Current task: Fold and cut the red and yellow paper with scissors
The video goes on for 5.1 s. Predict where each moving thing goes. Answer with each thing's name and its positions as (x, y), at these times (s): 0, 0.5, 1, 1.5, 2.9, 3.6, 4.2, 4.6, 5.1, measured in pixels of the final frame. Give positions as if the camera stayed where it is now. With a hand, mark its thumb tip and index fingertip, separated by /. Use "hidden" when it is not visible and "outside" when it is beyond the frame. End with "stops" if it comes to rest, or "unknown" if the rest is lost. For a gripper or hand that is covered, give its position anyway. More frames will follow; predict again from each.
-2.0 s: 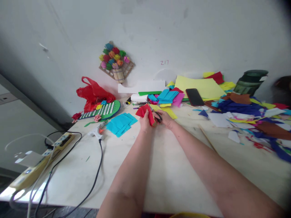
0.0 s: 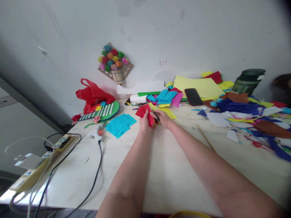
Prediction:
black-handled scissors: (156, 117) (155, 117) (156, 117) (156, 117) (156, 117) (161, 107) (164, 117) (164, 122) (164, 122)
long yellow paper strip: (165, 111) (165, 112) (165, 112) (165, 112) (165, 111) (158, 118) stops
right hand: (161, 115)/(165, 118) (161, 115)/(163, 117) (162, 114)/(165, 118) (162, 113)/(165, 118) (162, 114)/(165, 117) (168, 110)/(170, 109) (175, 122)/(179, 119) (167, 112)/(168, 117) (166, 118)/(166, 117)

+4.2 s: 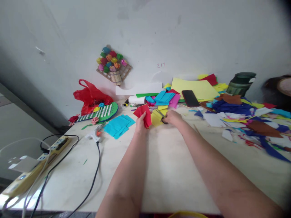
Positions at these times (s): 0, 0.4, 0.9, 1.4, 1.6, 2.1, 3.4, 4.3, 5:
red paper square: (143, 114) (145, 114) (145, 114) (147, 114) (149, 114) (149, 114) (156, 108) (158, 107) (162, 107)
yellow paper square: hidden hidden hidden hidden hidden (153, 104) (138, 110) (120, 123) (120, 123)
left hand: (157, 113)/(158, 112) (158, 114)/(158, 112) (157, 113)/(157, 112) (159, 113)/(158, 111) (160, 114)/(158, 112) (161, 114)/(159, 112) (143, 114)/(145, 117) (148, 114)/(149, 119) (162, 121)/(160, 121)
right hand: (173, 122)/(177, 120) (165, 113)/(166, 118) (164, 118)/(164, 118) (168, 117)/(165, 115) (170, 115)/(166, 115) (165, 114)/(168, 117) (173, 109)/(173, 111) (175, 108)/(175, 110) (179, 108)/(179, 109)

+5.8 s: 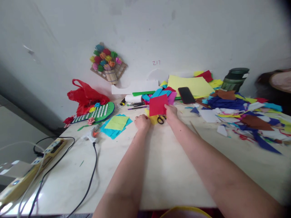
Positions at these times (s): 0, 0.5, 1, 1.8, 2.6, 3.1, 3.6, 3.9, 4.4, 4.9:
black-handled scissors: (161, 119) (161, 119) (161, 119) hidden (178, 108) (179, 116) stops
red paper square: (158, 105) (155, 108) (152, 112) (149, 115) (145, 116) (143, 116) (141, 117) (144, 118) (144, 119) (144, 116)
long yellow paper strip: (152, 119) (152, 120) (153, 121) (153, 124) (158, 114) (156, 114) (159, 116) (161, 116) (167, 114) (167, 114)
left hand: (159, 121)/(159, 121) (159, 120)/(155, 114) (157, 113)/(158, 118) (154, 117)/(153, 118) (149, 118)/(149, 117) (148, 117)/(147, 117) (146, 119)/(146, 118) (150, 119)/(149, 118) (150, 116)/(148, 118) (149, 114)/(149, 115)
right hand: (175, 106)/(175, 106) (172, 109)/(172, 108) (169, 110)/(170, 114) (171, 121)/(170, 115) (180, 115)/(182, 111) (173, 119)/(174, 116) unknown

